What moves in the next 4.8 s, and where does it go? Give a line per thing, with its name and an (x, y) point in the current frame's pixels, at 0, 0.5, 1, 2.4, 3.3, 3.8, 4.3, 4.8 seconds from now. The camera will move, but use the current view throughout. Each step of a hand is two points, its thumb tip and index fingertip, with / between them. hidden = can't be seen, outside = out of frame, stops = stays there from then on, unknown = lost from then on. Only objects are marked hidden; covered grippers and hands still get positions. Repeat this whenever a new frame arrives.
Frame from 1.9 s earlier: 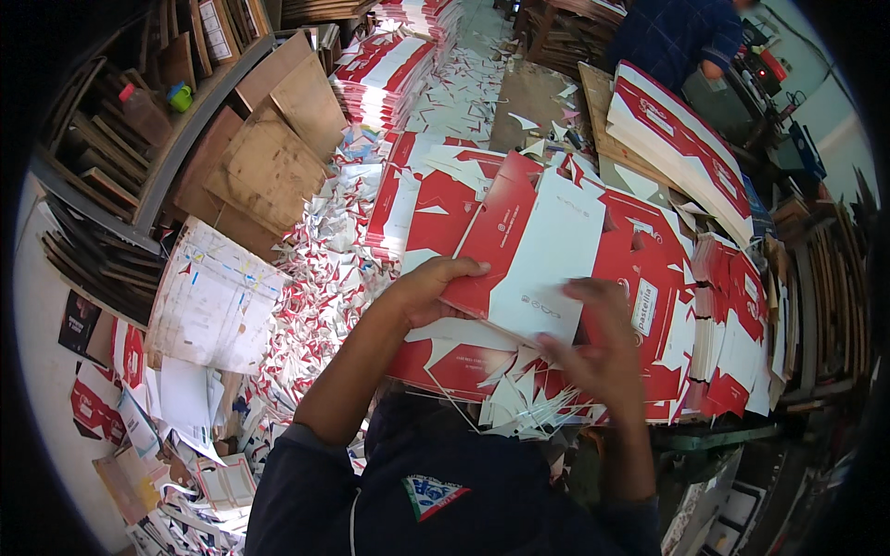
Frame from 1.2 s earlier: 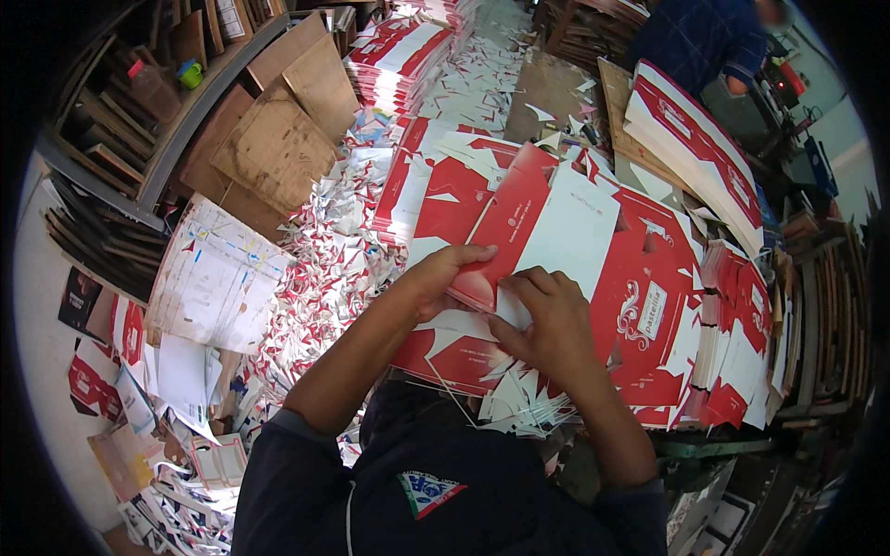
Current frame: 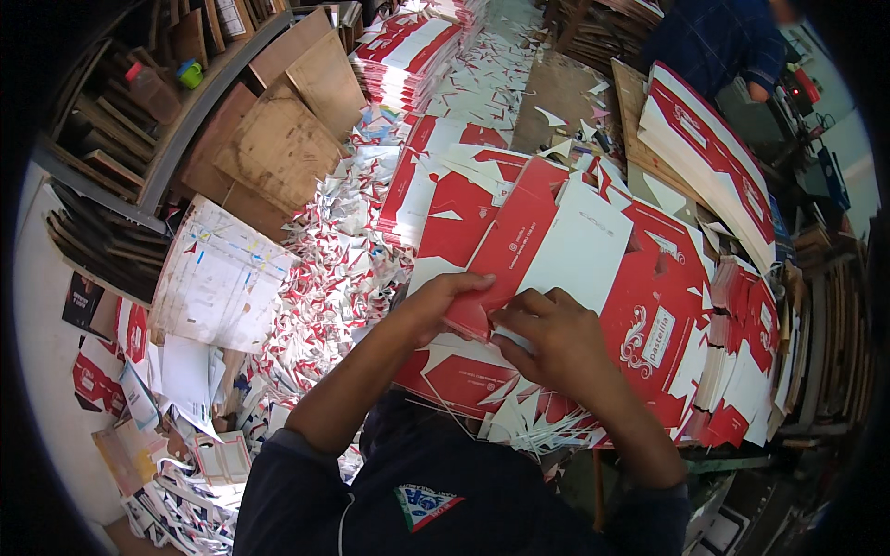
stack of red and white box blanks: (581, 267) (583, 278) (585, 286) (581, 288) (583, 269) (591, 264) (593, 254) (597, 257)
left hand: (491, 273)/(503, 288) (490, 275)/(494, 289) (475, 274)/(481, 272) (470, 349)/(470, 299) (467, 318)/(449, 275) (473, 302)/(472, 293) (479, 309)/(476, 290) (483, 315)/(486, 294)
right hand: (512, 340)/(504, 316) (572, 264)/(560, 269) (504, 352)/(513, 293) (534, 327)/(548, 297) (512, 339)/(515, 306) (487, 354)/(505, 307) (513, 347)/(524, 323) (511, 333)/(523, 327)

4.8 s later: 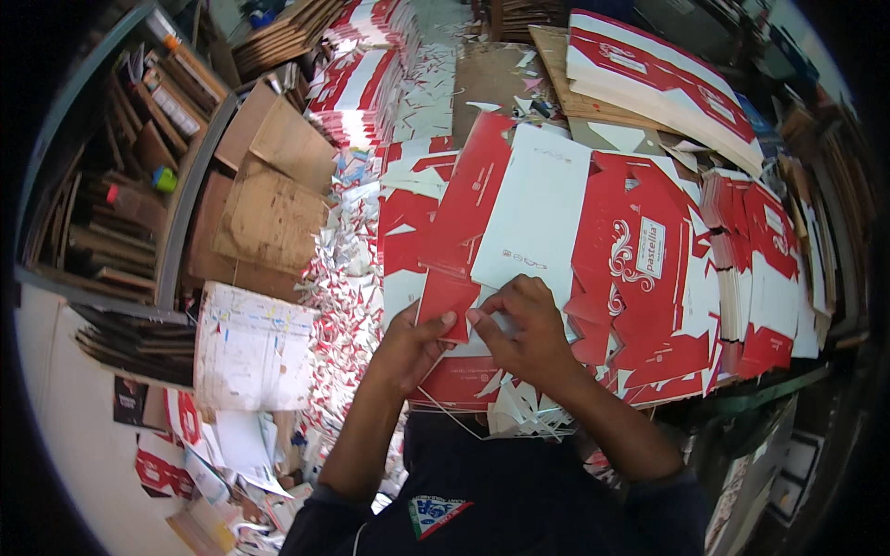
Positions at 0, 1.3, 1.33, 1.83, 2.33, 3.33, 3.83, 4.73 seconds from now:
stack of red and white box blanks: (545, 222) (557, 223) (556, 222) (557, 227) (558, 225) (554, 240) (557, 237) (553, 231)
left hand: (452, 314)/(455, 294) (471, 329)/(479, 306) (471, 329)/(478, 307) (471, 330)/(471, 309) (463, 323)/(470, 306) (464, 315)/(472, 303) (474, 311)/(478, 294) (463, 303)/(472, 289)
right hand: (480, 323)/(490, 314) (485, 332)/(502, 317) (484, 334)/(502, 319) (481, 339)/(499, 329) (482, 324)/(493, 338) (295, 438)/(285, 411) (497, 324)/(498, 321) (481, 320)/(498, 339)

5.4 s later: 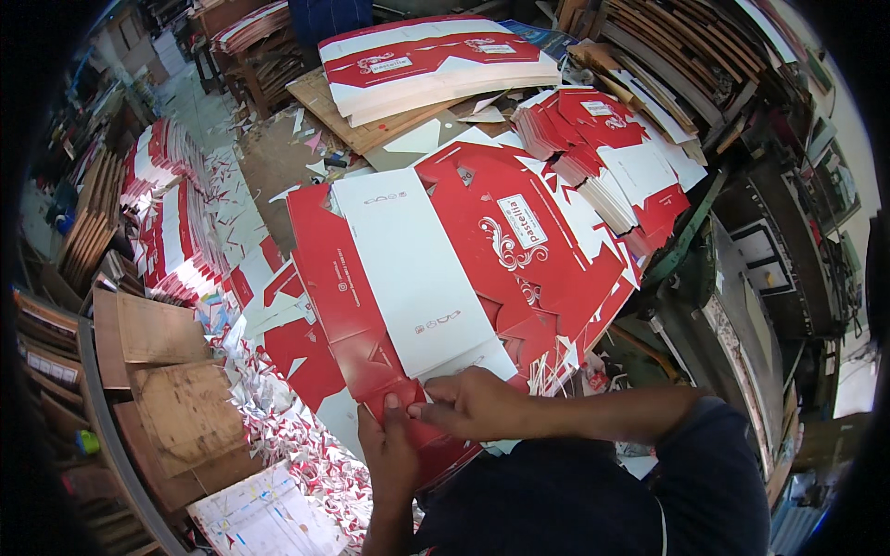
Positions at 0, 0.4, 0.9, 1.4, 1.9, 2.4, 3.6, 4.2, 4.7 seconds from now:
stack of red and white box blanks: (424, 271) (428, 279) (429, 284) (419, 291) (414, 295) (423, 296) (425, 283) (428, 274) (427, 268)
left hand: (389, 396)/(391, 382) (380, 392)/(385, 371) (388, 409)/(381, 391) (419, 415)/(410, 389) (427, 435)/(426, 425) (407, 446)/(417, 458) (432, 435)/(384, 428) (381, 410)/(383, 404) (365, 409)/(373, 399)
right hand: (418, 414)/(444, 417) (453, 371)/(461, 380) (417, 496)/(373, 485) (407, 335)/(414, 326) (408, 334)/(416, 325) (409, 337)/(416, 330) (400, 365)/(400, 319) (401, 361)/(408, 329) (403, 360)/(411, 332)

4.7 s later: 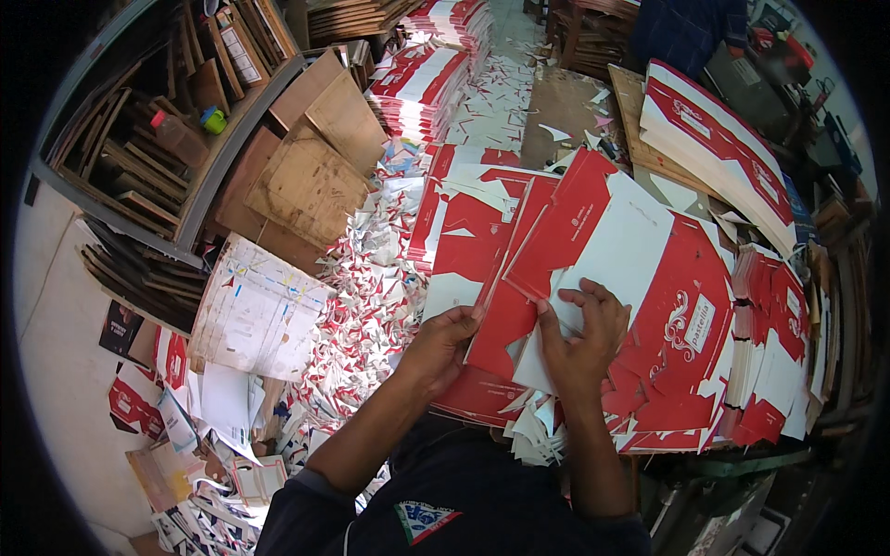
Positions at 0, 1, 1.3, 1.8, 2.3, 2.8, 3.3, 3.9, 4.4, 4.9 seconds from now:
stack of red and white box blanks: (623, 271) (631, 285) (622, 281) (632, 285) (620, 290) (594, 288) (683, 242) (627, 278) (629, 290) (632, 312)
left hand: (477, 308)/(487, 311) (328, 297)/(307, 288) (433, 277)/(412, 251) (526, 261)/(509, 244) (516, 256)/(509, 239) (539, 259)/(516, 240) (546, 279)/(498, 188) (523, 287)/(510, 187) (547, 285)/(539, 232) (551, 309)/(546, 261)
right hand: (543, 308)/(568, 298) (563, 309)/(582, 296) (705, 327)/(724, 325) (721, 315)/(722, 313) (749, 322)/(744, 309) (702, 324)/(702, 315) (784, 367)/(804, 342) (746, 375)/(762, 335) (734, 379)/(755, 349) (719, 382)/(741, 364)

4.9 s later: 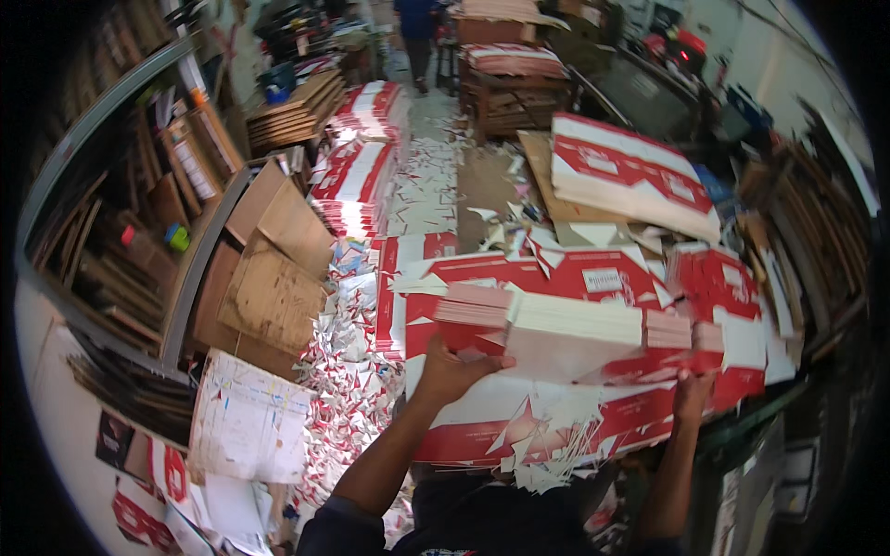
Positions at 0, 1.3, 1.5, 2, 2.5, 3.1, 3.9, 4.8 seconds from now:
stack of red and white box blanks: (577, 345) outside outside hidden outside (173, 511) (162, 466) (162, 469)
left hand: (508, 362)/(495, 328) outside outside unknown
right hand: (678, 370)/(695, 348) (613, 543)/(606, 514) outside outside outside (214, 527)/(223, 522) (189, 483)/(201, 480) (184, 481)/(195, 482)

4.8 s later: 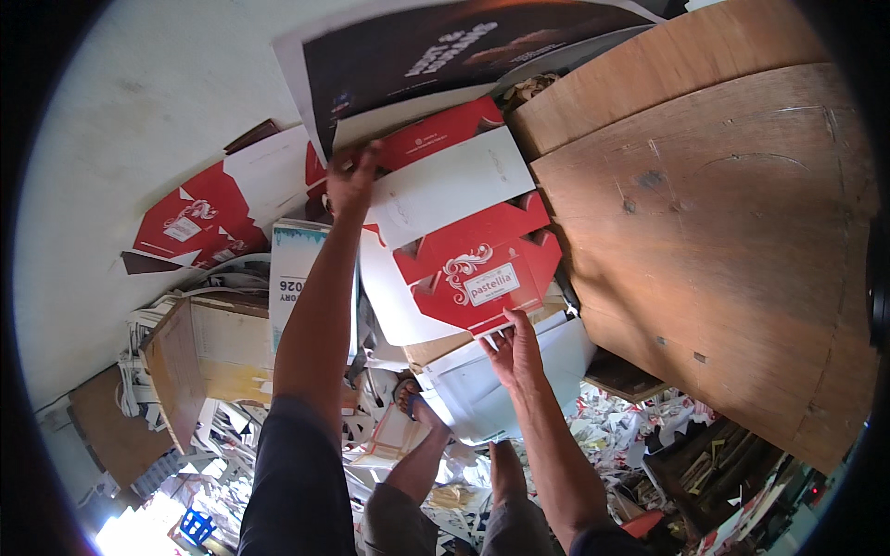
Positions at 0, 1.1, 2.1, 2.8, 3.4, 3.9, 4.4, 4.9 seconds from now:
left hand: (389, 149)/(366, 149) (446, 280)/(431, 276) (408, 462)/(395, 449) (452, 529)/(453, 517) outside outside/(519, 555) (588, 547)/(585, 533) (680, 554)/(681, 545)
right hand: (510, 309)/(507, 305) (552, 239)/(547, 244) (572, 536)/(572, 525) outside outside outside outside outside

